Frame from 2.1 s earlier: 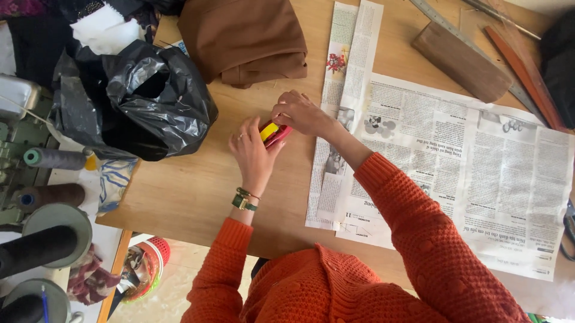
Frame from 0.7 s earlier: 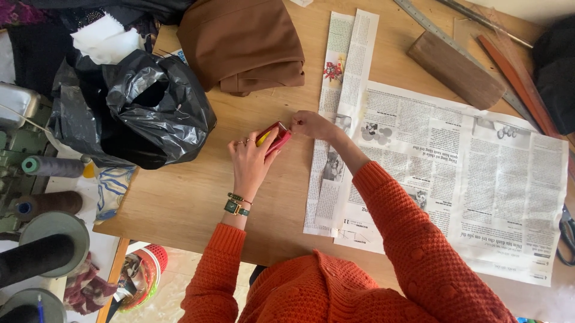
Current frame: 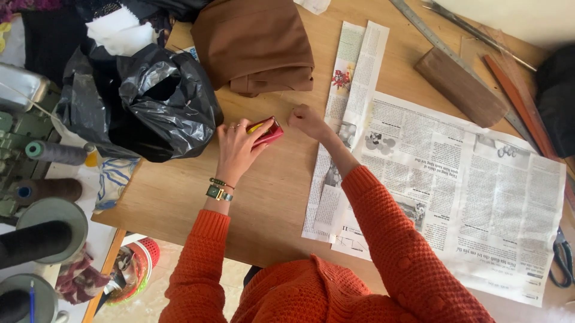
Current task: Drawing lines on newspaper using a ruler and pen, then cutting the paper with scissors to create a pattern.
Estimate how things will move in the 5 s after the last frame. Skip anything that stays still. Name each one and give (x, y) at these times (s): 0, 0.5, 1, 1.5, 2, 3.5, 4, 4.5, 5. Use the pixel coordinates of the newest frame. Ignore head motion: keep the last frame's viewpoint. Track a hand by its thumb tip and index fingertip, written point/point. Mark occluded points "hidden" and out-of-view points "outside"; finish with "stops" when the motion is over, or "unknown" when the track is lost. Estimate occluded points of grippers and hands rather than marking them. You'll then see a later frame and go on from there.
left hand: (264, 145)/(272, 122) (264, 144)/(273, 120) (287, 149)/(289, 127) (354, 158)/(361, 146) (350, 168)/(354, 143) (349, 171)/(368, 147) (354, 172)/(364, 146) (270, 143)/(250, 116) (269, 143)/(251, 125)
right hand: (287, 119)/(289, 122) (291, 131)/(293, 129) (402, 150)/(394, 136) (405, 209)/(394, 195) (383, 156)/(370, 147) (398, 166)/(375, 160) (387, 163)/(371, 154) (274, 125)/(270, 117) (271, 115)/(275, 115)

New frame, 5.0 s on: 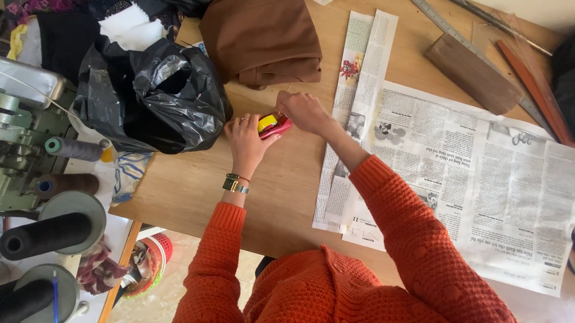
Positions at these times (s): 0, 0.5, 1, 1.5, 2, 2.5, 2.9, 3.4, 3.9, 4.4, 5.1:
left hand: (278, 136)/(260, 118) (277, 137)/(261, 117) (276, 135)/(261, 117) (316, 147)/(311, 129) (352, 169)/(359, 156) (351, 169)/(358, 155) (353, 171)/(365, 157) (351, 165)/(371, 153) (354, 176)/(361, 171) (279, 131)/(254, 102) (275, 134)/(254, 103)
right hand: (280, 108)/(284, 108) (290, 111)/(290, 114) (294, 119)/(292, 120) (404, 174)/(391, 161) (393, 180)/(378, 169) (389, 160)/(369, 155) (391, 159)/(369, 155) (397, 172)/(375, 165) (391, 161)/(378, 150) (277, 112)/(273, 106) (283, 102)/(287, 101)

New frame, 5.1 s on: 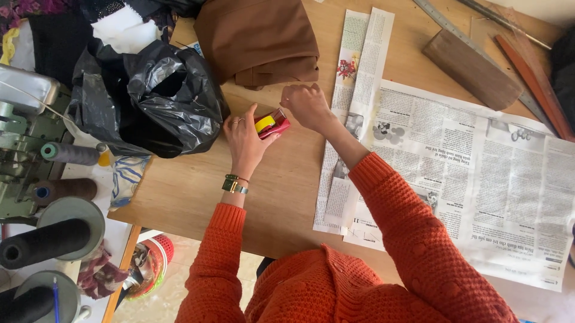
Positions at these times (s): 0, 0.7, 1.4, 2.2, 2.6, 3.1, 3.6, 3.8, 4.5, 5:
left hand: (277, 137)/(255, 106) (276, 137)/(255, 107) (277, 137)/(271, 109) (275, 138)/(278, 118) (277, 133)/(277, 110) (354, 179)/(361, 165) (355, 190)/(362, 165) (355, 189)/(364, 167) (356, 191)/(363, 171) (358, 208)/(362, 183)
right hand: (284, 104)/(288, 102) (288, 114)/(286, 117) (289, 105)/(289, 104) (285, 121)/(286, 122) (351, 121)/(341, 115) (400, 191)/(384, 177) (386, 179)/(367, 172) (389, 178)/(366, 173) (393, 188)/(370, 182) (400, 179)/(382, 167)

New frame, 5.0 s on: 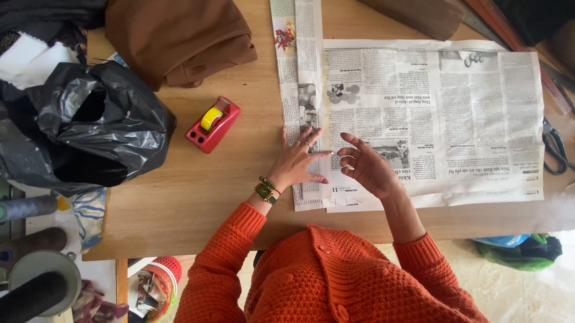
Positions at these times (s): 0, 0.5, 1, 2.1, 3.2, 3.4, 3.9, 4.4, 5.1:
left hand: (331, 182)/(330, 156) (253, 134)/(244, 121) (225, 128)/(198, 108) (224, 131)/(221, 109) (320, 180)/(319, 162) (319, 182)/(318, 162) (312, 175)/(328, 161) (316, 174)/(326, 162) (323, 205)/(324, 185)
right hand: (363, 143)/(344, 135) (246, 120)/(237, 107) (219, 105)/(222, 104) (241, 115)/(243, 115) (352, 174)/(332, 167) (348, 174)/(328, 169) (347, 175)/(329, 172) (357, 180)/(328, 179) (332, 148)/(313, 146)

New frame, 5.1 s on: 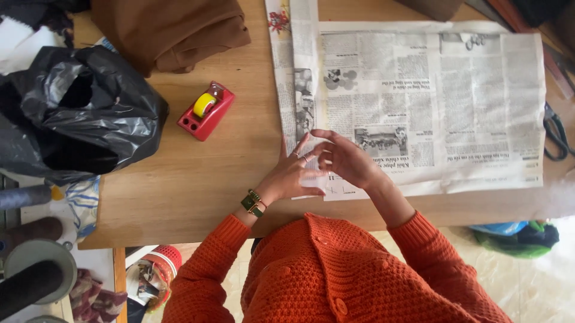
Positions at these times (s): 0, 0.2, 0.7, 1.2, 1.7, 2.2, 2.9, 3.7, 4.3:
left hand: (323, 192)/(325, 172) (263, 130)/(258, 120) (224, 108)/(201, 95) (221, 109)/(197, 93) (215, 111)/(210, 92) (215, 110)/(210, 92) (224, 113)/(210, 86) (316, 181)/(319, 173) (312, 182)/(322, 169)
right hand: (333, 133)/(313, 132) (266, 106)/(259, 100) (210, 90)/(212, 89) (214, 72)/(214, 64) (225, 85)/(229, 86) (225, 76)/(226, 82) (307, 101)/(292, 93) (353, 180)/(334, 176) (351, 176)/(332, 174)

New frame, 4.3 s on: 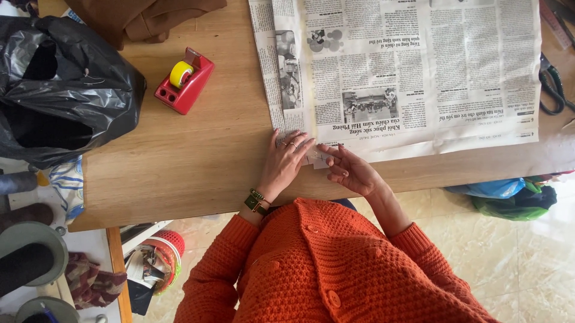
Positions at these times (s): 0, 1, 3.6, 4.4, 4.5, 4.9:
clear plastic ruler: (551, 22) (551, 22) (551, 22) (551, 22) outside outside
black pen: (567, 32) (567, 32) (567, 32) outside (571, 5) outside
left hand: (303, 155)/(312, 141) (302, 156)/(316, 143) (417, 143)/(423, 134) (419, 142)/(415, 144) (419, 142)/(414, 143) (415, 140)/(411, 141)
right hand: (343, 146)/(323, 146) (361, 157)/(333, 158) outside (567, 21)/(574, 12) (554, 18)/(573, 5) (565, 4)/outside

